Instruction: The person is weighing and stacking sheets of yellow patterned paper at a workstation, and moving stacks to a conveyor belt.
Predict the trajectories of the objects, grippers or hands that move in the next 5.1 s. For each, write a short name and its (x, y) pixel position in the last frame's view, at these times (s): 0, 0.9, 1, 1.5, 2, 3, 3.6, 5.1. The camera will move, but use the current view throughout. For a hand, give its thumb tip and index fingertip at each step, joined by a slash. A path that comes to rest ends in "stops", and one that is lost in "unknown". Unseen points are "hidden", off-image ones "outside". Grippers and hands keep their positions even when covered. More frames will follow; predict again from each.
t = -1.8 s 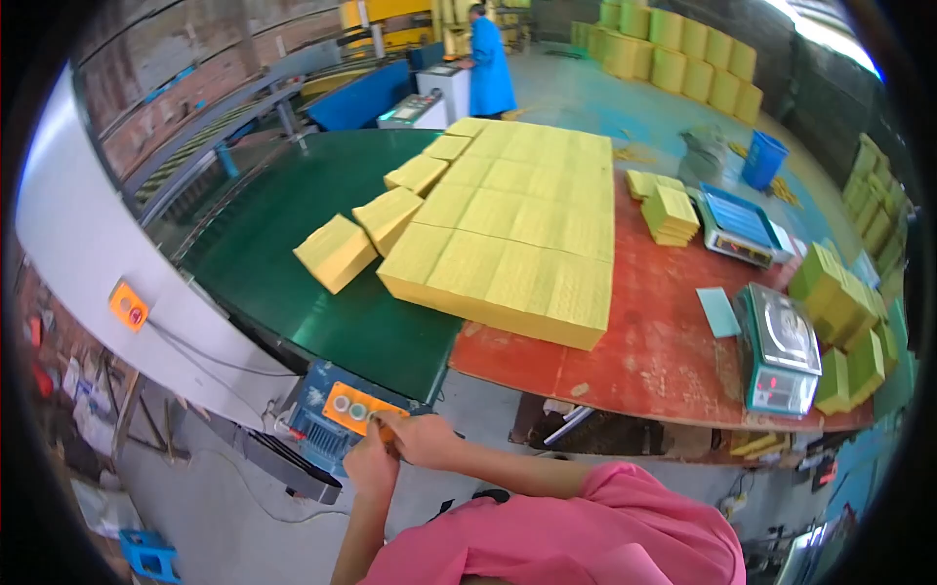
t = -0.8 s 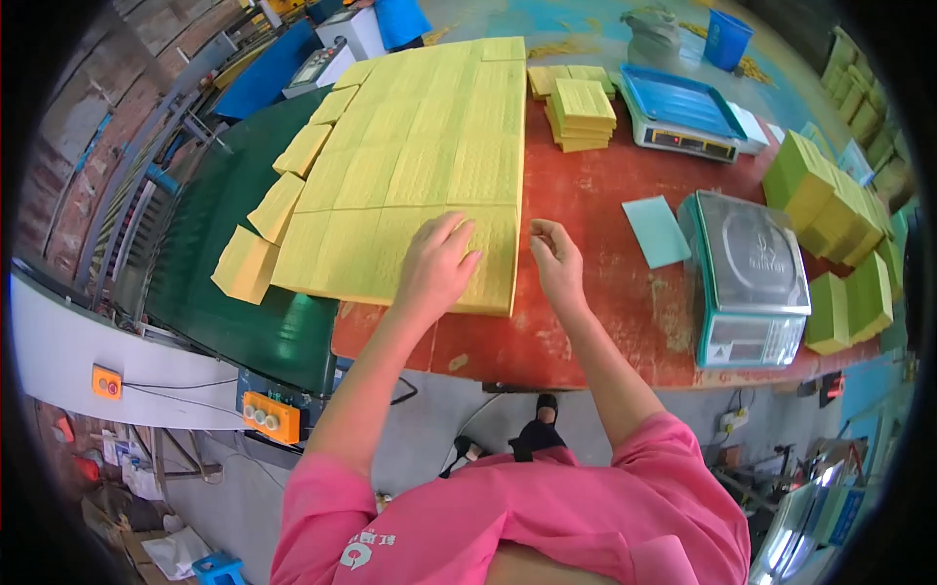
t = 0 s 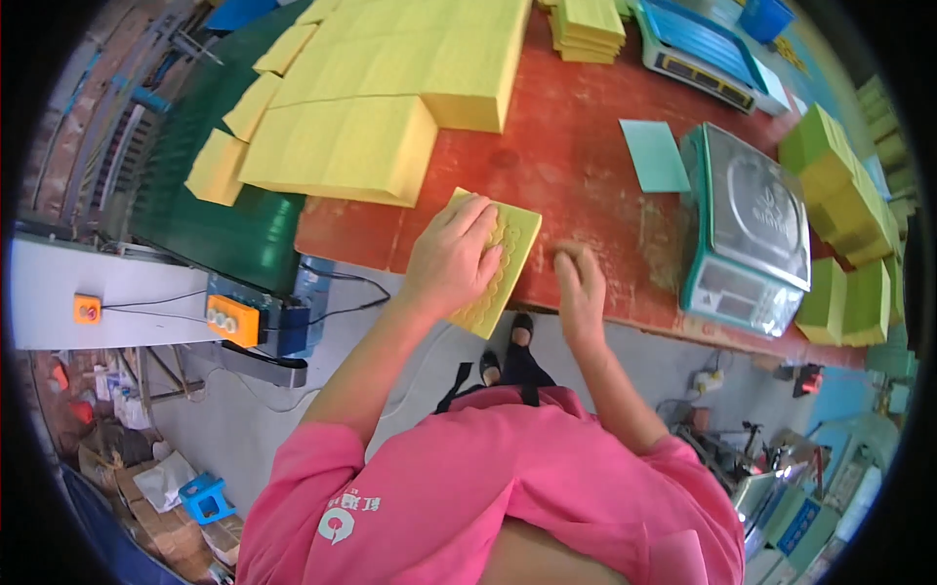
stack of yellow embossed paper: (490, 263) (760, 225) (774, 220) (782, 217) (790, 223) stops
stack of yellow embossed paper: (471, 76) (471, 76) (471, 76) (471, 76) (477, 94) (556, 259) (535, 289) (830, 183)
left hand: (496, 249)/(494, 209) (750, 213)/(763, 206) (764, 204)/(778, 202) (702, 216)/(720, 236) (509, 71)/(461, 47) (511, 301)/(503, 265) (487, 327)/(510, 307) (857, 156)/(826, 151)
right hand: (559, 260)/(551, 257) (809, 300)/(823, 269) (822, 274)/(831, 245) (808, 240)/(810, 215) (766, 248)/(771, 210) (602, 265)/(599, 232) (585, 314)/(594, 283) (844, 224)/(828, 208)

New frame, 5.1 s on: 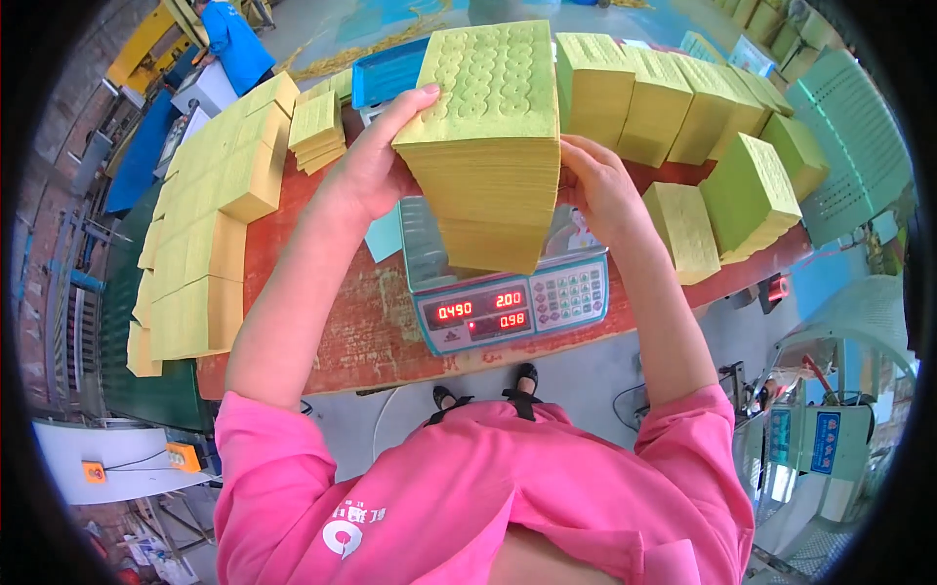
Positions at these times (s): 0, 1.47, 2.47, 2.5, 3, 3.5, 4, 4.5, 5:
stack of yellow embossed paper: (492, 246) (500, 192) (505, 163) (504, 158) (495, 153) stops
stack of yellow embossed paper: (483, 124) (487, 120) (489, 100) (487, 100) hidden hidden hidden hidden hidden
left hand: (427, 80)/(454, 99) (410, 104)/(449, 122) (436, 131)/(468, 125) (435, 132)/(464, 127) (365, 289)/(416, 267) (374, 321)/(424, 317) (376, 253)/(401, 237) (501, 122)/(495, 79) (484, 92)/(489, 69)
right hand: (557, 144)/(536, 142) (568, 159)/(551, 149) (548, 124)/(528, 121) (549, 123)/(528, 120) (616, 248)/(595, 230) (615, 314)/(600, 292) (600, 313)/(584, 299) (596, 297)/(579, 289) (579, 290)/(563, 285)

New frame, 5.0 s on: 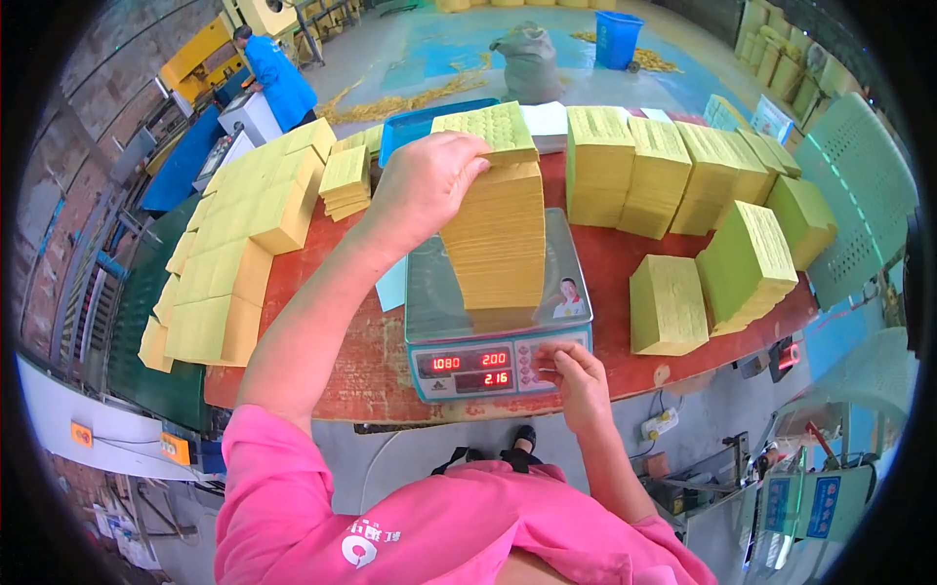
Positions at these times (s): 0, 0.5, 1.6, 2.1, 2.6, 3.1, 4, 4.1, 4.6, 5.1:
thin bundle of yellow sheets: (486, 135) (623, 357) (761, 231) (765, 239) hidden hidden hidden hidden hidden hidden
thin bundle of yellow sheets: hidden hidden hidden hidden hidden (488, 161) (537, 165) (575, 213) (728, 224) (765, 227)
left hand: (477, 170)/(483, 149) (572, 423)/(603, 402) (747, 224)/(741, 227) (755, 261)/(743, 258) (605, 352)/(606, 352) (475, 222)/(474, 181) (505, 202)/(503, 192) (556, 267)/(552, 251) (708, 215)/(702, 221) (752, 219)/(747, 230)
right hand: (561, 353)/(547, 347) (649, 397)/(640, 354) (777, 240)/(777, 229) (798, 255)/(800, 242) (671, 296)/(665, 281) (583, 310)/(578, 299) (624, 260)/(593, 248) (652, 234)/(604, 226) (754, 238)/(749, 220) (778, 231)/(779, 221)

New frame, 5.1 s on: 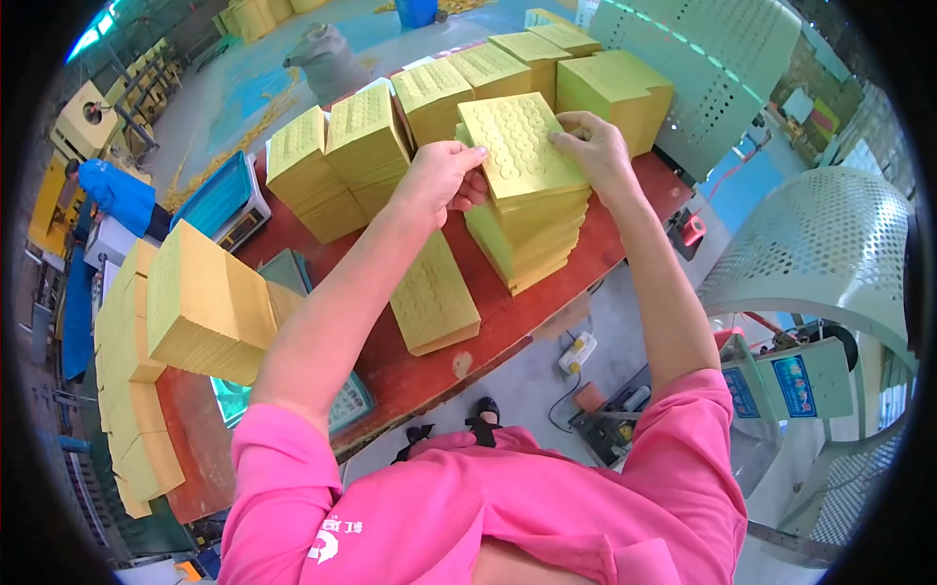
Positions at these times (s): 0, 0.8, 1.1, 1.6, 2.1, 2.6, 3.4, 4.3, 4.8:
stack of yellow embossed paper: (212, 307) (212, 307) (212, 307) (212, 307) (248, 328) (250, 339) (555, 45) (546, 107) (544, 139)
thin bundle of yellow sheets: (523, 146) (490, 161) hidden hidden hidden hidden hidden hidden hidden
left hand: (487, 151)/(485, 168) (456, 400)/(444, 399) (255, 449)/(262, 458) (164, 340)/(179, 324) (227, 370)/(238, 353) (181, 348)/(211, 330) outside (534, 66)/(521, 78) (548, 105)/(525, 119)
right hand: (552, 140)/(558, 124) (539, 208)/(530, 181) (365, 293)/(347, 285) (279, 298)/(275, 287) (303, 346)/(300, 327) (322, 369)/(320, 371) (652, 72)/(618, 70) (587, 146)/(566, 147) (579, 182)/(564, 186)

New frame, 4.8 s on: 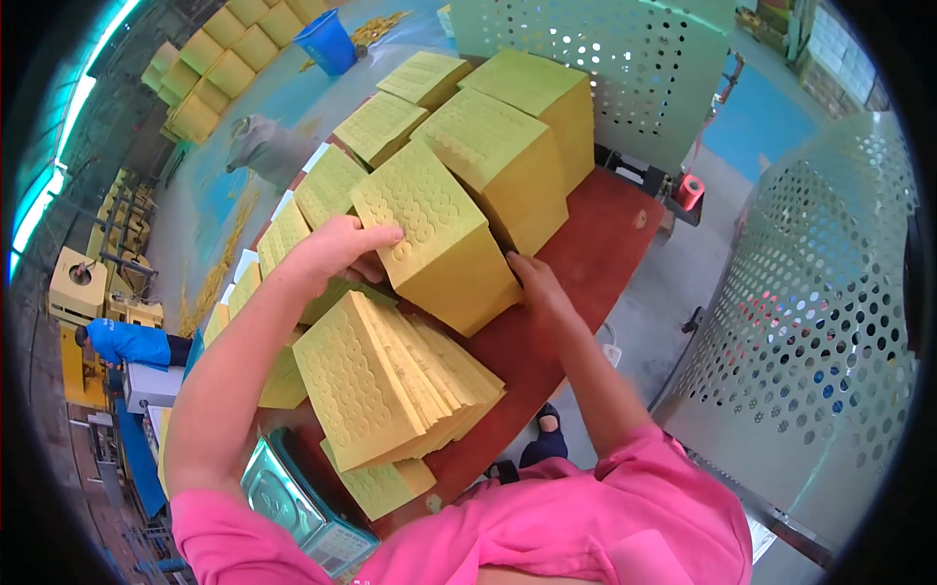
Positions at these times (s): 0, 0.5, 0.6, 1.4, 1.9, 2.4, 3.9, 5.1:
stack of yellow embossed paper: (436, 241) (458, 237) (452, 231) stops
uneven pile of yellow paper: (388, 380) (388, 380) (388, 380) (391, 371) (466, 441) (461, 416) (488, 367) (507, 350)
left hand: (400, 230)/(392, 246) (403, 277)/(417, 214) (405, 269)/(416, 209) (330, 369)/(356, 355) (413, 438)/(444, 421) (378, 428)/(413, 413) (431, 372)/(443, 358) (434, 409)/(431, 370)
right hand: (509, 257)/(497, 262) (496, 313)/(496, 311) (501, 302)/(501, 300) (432, 301)/(417, 306) (563, 375)/(549, 368) (564, 399)/(555, 389) (549, 352)/(553, 325) (575, 390)/(589, 335)

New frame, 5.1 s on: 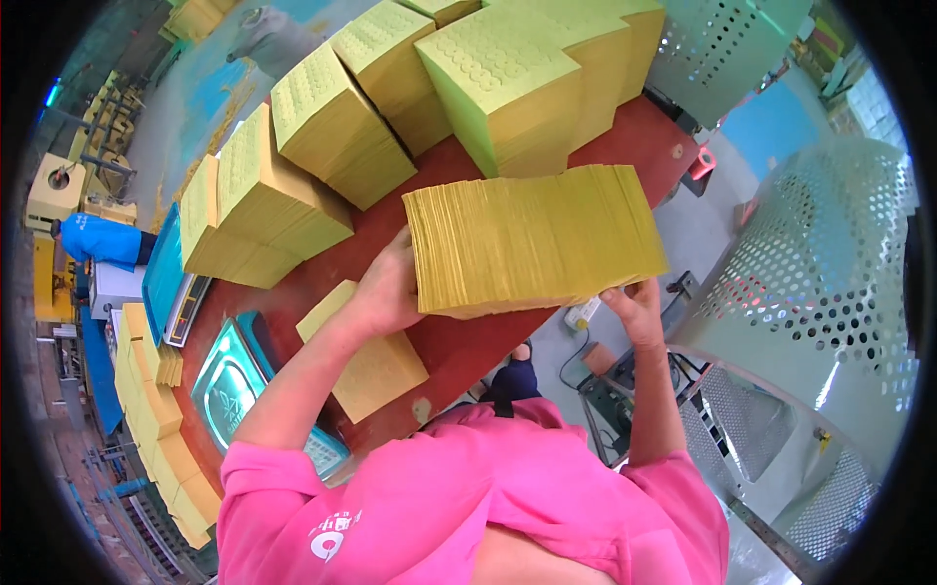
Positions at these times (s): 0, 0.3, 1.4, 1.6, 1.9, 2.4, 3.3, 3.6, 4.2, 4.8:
uneven pile of yellow paper: (530, 241) (553, 235) (189, 404) (175, 430) (183, 428) stops
thin bundle of yellow sheets: hidden hidden hidden hidden hidden hidden hidden (127, 436) (125, 429) (285, 474)
left hand: (449, 289)/(455, 240) (487, 291)/(460, 251) (136, 440)/(140, 421) (133, 435)/(135, 411) (128, 422)/(136, 407) (144, 497)/(141, 477) (131, 491)/(119, 475) (150, 459)/(125, 428) (141, 447)/(133, 435) (285, 535)/(253, 509)
right hand: (598, 296)/(614, 245) (634, 270)/(630, 237) (219, 390)/(234, 381) (231, 395)/(235, 377) (302, 442)/(297, 429) (355, 466)/(348, 458) (325, 482)/(320, 472) (328, 482)/(321, 471) (320, 481)/(315, 473) (307, 496)/(299, 453)

